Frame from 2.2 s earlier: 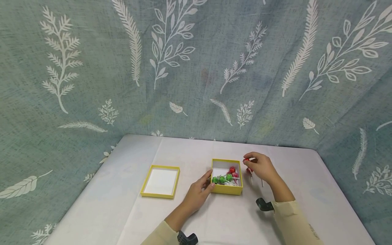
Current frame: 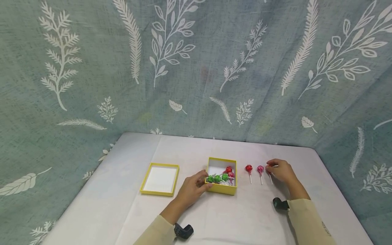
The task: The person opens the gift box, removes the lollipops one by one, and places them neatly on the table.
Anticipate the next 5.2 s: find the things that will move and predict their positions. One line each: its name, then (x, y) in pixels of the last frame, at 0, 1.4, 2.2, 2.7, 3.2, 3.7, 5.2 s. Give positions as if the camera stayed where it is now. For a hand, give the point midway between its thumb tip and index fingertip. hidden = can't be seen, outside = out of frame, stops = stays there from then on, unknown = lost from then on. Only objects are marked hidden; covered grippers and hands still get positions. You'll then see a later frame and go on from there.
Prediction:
red lollipop: (228, 169) (228, 169) hidden hidden hidden hidden (212, 171)
right hand: (259, 166) (235, 159) (208, 166) (205, 169) (206, 172) (202, 171) (202, 170)

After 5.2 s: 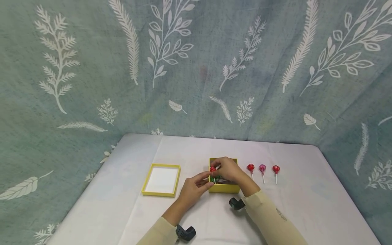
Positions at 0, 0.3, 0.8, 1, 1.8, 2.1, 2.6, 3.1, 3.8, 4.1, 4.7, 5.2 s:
red lollipop: (213, 171) (215, 165) (221, 163) (226, 162) (243, 163) (249, 163) (262, 165) (274, 167) (286, 169) stops
right hand: (203, 170) (205, 165) (211, 162) (216, 161) (233, 162) (239, 163) (252, 163) (265, 164) (275, 167) (276, 167) stops

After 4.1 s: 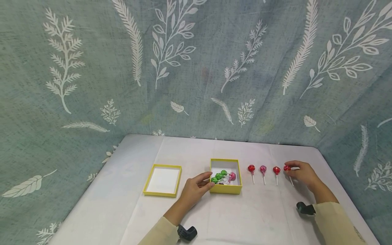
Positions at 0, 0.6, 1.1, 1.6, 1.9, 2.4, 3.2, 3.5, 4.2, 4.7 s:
right hand: (277, 168) (278, 170) (278, 171) (279, 170) (281, 168) (271, 164) (247, 164) (240, 166) (228, 169) (214, 174)

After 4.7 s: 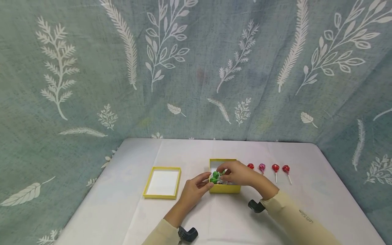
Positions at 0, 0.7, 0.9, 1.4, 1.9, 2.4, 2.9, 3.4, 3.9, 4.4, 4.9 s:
pink lollipop: hidden hidden hidden hidden hidden hidden (218, 167) (216, 167) (217, 165) (219, 163) (232, 158)
right hand: (212, 175) (207, 178) (207, 176) (206, 175) (208, 167) (205, 172) (213, 164) (208, 168) (207, 169) (209, 162) (221, 156)

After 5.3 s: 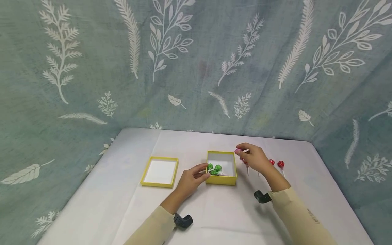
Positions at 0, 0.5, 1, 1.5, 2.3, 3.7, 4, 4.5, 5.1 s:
pink lollipop: (238, 152) (252, 155) (265, 156) (275, 158) (288, 161) (291, 164) stops
right hand: (227, 149) (241, 152) (255, 154) (266, 155) (278, 158) (283, 163) (284, 165) (284, 165) (283, 161)

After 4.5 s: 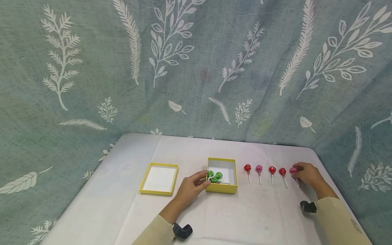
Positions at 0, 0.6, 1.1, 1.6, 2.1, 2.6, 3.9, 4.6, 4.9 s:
right hand: (286, 171) (285, 168) (270, 160) (252, 158) (238, 159) (225, 158) (207, 170) (205, 172) (204, 172)

